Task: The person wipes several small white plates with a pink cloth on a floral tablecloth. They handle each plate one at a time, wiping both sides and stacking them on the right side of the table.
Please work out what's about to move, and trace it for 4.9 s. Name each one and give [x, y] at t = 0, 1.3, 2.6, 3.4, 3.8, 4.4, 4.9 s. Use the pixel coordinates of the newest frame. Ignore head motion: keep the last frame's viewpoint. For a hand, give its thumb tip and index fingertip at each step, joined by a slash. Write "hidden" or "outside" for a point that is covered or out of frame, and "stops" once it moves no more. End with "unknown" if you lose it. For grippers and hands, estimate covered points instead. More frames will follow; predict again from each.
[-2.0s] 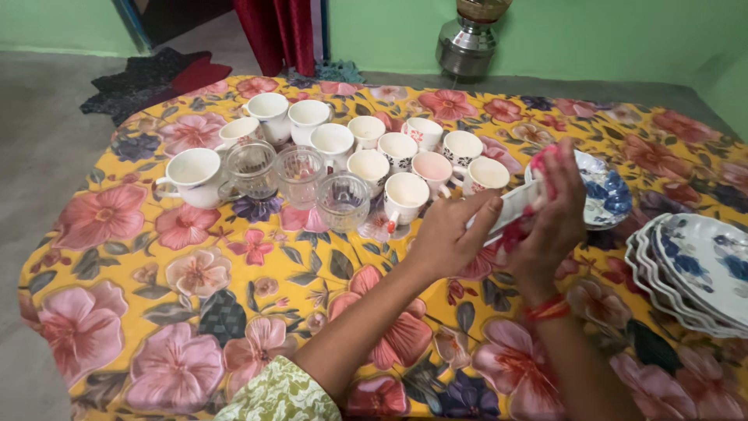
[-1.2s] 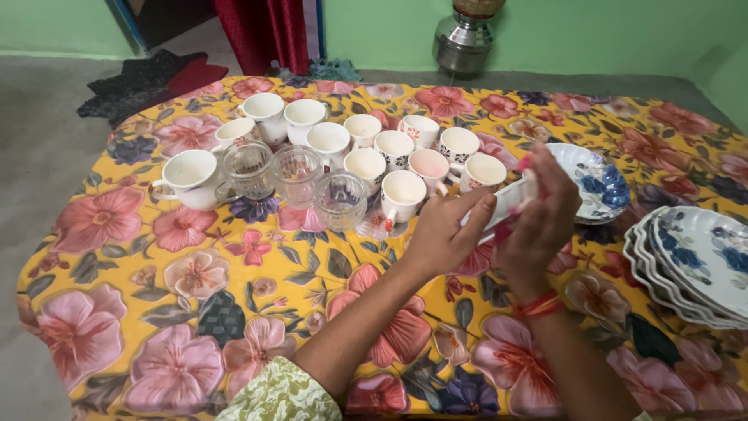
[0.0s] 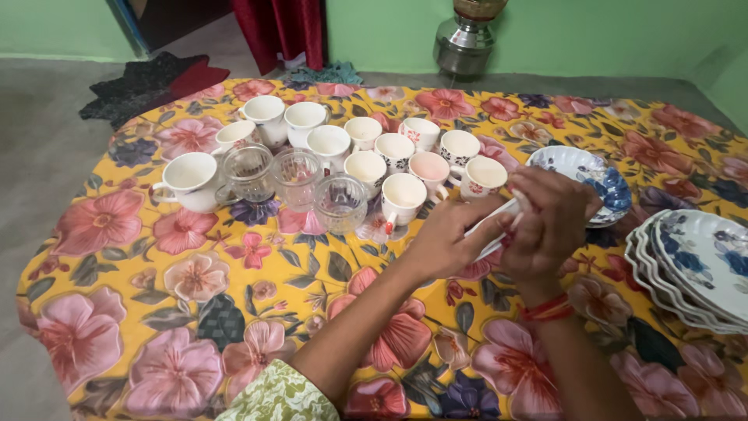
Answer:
small white plate with blue flowers: [500, 222] [507, 217] [487, 220] [493, 215] [490, 210] [502, 173] [487, 190]
pink cloth: [517, 222] [523, 225] [518, 211] [521, 222] [516, 227] [503, 232] [520, 234]
left hand: [507, 219]/[508, 219] [496, 211]/[501, 210] [499, 237]/[505, 215] [492, 231]/[501, 219] [477, 222]/[484, 219] [470, 211]/[479, 209] [447, 178]/[472, 176]
right hand: [534, 207]/[516, 183] [561, 188]/[545, 168] [518, 205]/[515, 183] [539, 192]/[536, 171] [552, 183]/[539, 168] [546, 187]/[524, 177] [570, 177]/[542, 172]

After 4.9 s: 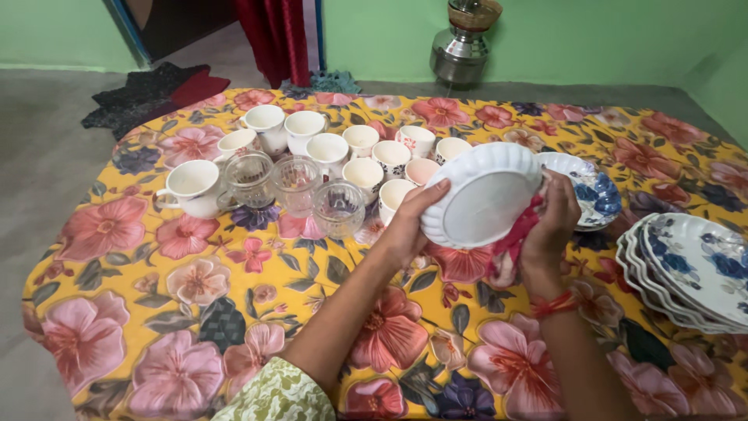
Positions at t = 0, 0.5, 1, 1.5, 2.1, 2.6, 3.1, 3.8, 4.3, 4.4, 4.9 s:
small white plate with blue flowers: [482, 195] [476, 191] [470, 209] [469, 213] [458, 214] [471, 199] [455, 215] [460, 214] [465, 214] [455, 214] [462, 213]
pink cloth: [514, 237] [510, 203] [484, 206] [494, 213] [482, 205] [498, 240] [498, 222] [498, 212] [499, 234] [497, 216] [499, 237]
left hand: [443, 183]/[467, 182] [435, 181]/[468, 178] [450, 189]/[478, 191] [449, 196]/[484, 195] [418, 183]/[469, 189] [419, 184]/[456, 184] [422, 186]/[462, 187] [423, 185]/[463, 186] [420, 183]/[462, 185] [420, 184]/[462, 187] [414, 184]/[458, 183]
right hand: [561, 183]/[535, 177] [521, 193]/[540, 159] [474, 212]/[489, 166] [502, 196]/[514, 160] [482, 192]/[484, 162] [435, 220]/[433, 183] [470, 200]/[481, 166] [481, 198]/[494, 164] [450, 207]/[454, 170] [473, 194]/[483, 160] [445, 215]/[449, 174]

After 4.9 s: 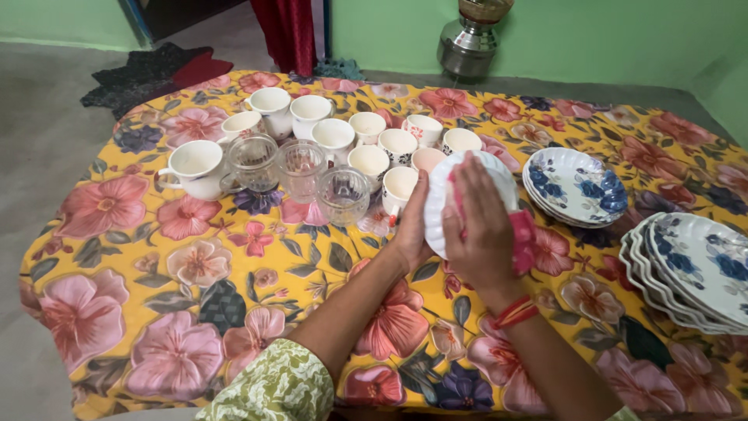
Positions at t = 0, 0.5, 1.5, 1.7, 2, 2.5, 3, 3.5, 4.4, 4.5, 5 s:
small white plate with blue flowers: [467, 205] [467, 208] [464, 206] [483, 195] [458, 209] [466, 204] [469, 208] [487, 193] [504, 168] [508, 168] [495, 190]
pink cloth: [505, 229] [508, 199] [504, 197] [510, 237] [493, 206] [510, 234] [512, 200] [513, 239] [536, 224] [538, 222] [510, 238]
left hand: [419, 173]/[464, 174] [424, 175]/[469, 180] [425, 174]/[473, 180] [420, 175]/[467, 180] [425, 174]/[474, 181] [421, 174]/[467, 176] [425, 174]/[471, 182] [416, 174]/[465, 180] [447, 182]/[492, 186] [447, 184]/[497, 194] [451, 196]/[485, 191]
right hand: [451, 205]/[458, 164] [499, 183]/[514, 150] [491, 186]/[509, 152] [437, 217]/[440, 175] [477, 190]/[484, 157] [453, 205]/[462, 166] [503, 182]/[516, 151] [435, 216]/[436, 177] [448, 215]/[449, 176] [462, 212]/[460, 170] [558, 173]/[545, 164]

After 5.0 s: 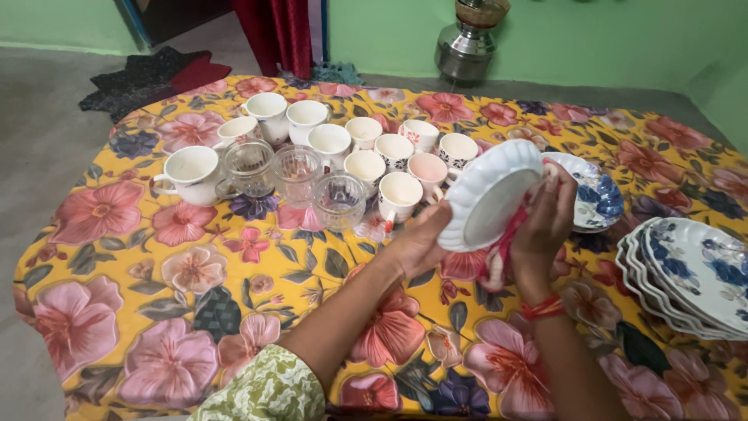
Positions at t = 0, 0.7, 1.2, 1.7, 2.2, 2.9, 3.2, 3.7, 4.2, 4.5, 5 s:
small white plate with blue flowers: [491, 195] [521, 203] [495, 214] [474, 218] [449, 237] [460, 208] [449, 214] [468, 205] [469, 211] [478, 203] [468, 222]
pink cloth: [506, 243] [518, 255] [502, 268] [552, 214] [467, 209] [453, 217] [477, 203] [453, 226] [478, 213] [511, 199] [490, 208]
left hand: [446, 201]/[481, 196] [434, 181]/[473, 173] [438, 190]/[454, 163] [432, 197]/[449, 156] [443, 204]/[464, 164] [442, 197]/[469, 156] [456, 182]/[477, 159] [453, 183]/[486, 158] [474, 199]/[497, 168] [485, 213]/[498, 170] [491, 231]/[490, 197]
right hand: [554, 178]/[541, 169] [610, 192]/[558, 184] [572, 187]/[547, 191] [602, 195]/[594, 199] [453, 221]/[463, 212] [449, 242]/[449, 195] [467, 208]/[488, 173] [440, 234]/[468, 192] [461, 224]/[492, 199] [486, 199]/[535, 171] [469, 215]/[490, 188]

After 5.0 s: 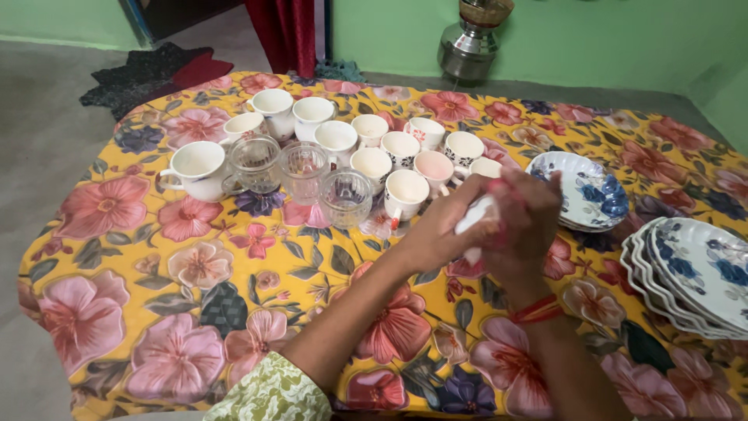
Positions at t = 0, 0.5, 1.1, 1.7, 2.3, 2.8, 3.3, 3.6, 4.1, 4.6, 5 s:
small white plate with blue flowers: [476, 220] [485, 210] [486, 223] [478, 213] [480, 212] [488, 212] [482, 212] [487, 212] [478, 215] [482, 217] [491, 224]
pink cloth: [498, 206] [527, 192] [534, 194] [523, 195] [524, 200] [533, 198] [531, 194] [534, 198] [528, 198] [529, 198] [537, 189]
left hand: [498, 228]/[497, 194] [497, 220]/[507, 184] [481, 211]/[502, 183] [480, 207]/[493, 182] [491, 217]/[500, 189] [476, 238]/[493, 184] [485, 218]/[494, 190] [486, 225]/[493, 188] [478, 201]/[489, 185] [469, 199]/[488, 194] [487, 217]/[498, 190]
right hand: [476, 212]/[499, 186] [507, 202]/[544, 165] [526, 186]/[542, 160] [523, 186]/[543, 163] [509, 193]/[537, 167] [531, 189]/[555, 167] [525, 187]/[551, 168] [534, 186]/[554, 170] [524, 186]/[545, 169] [532, 190]/[545, 169] [517, 186]/[543, 166]

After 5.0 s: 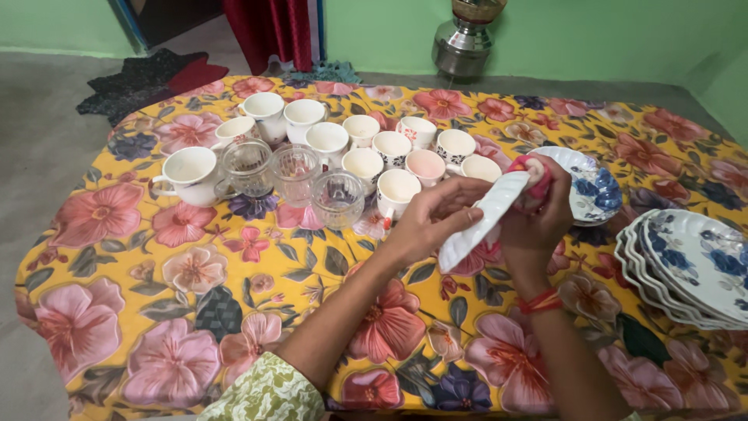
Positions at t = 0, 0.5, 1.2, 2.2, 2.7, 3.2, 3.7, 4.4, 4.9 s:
small white plate with blue flowers: [484, 221] [471, 213] [472, 209] stops
pink cloth: [528, 185] [517, 196] stops

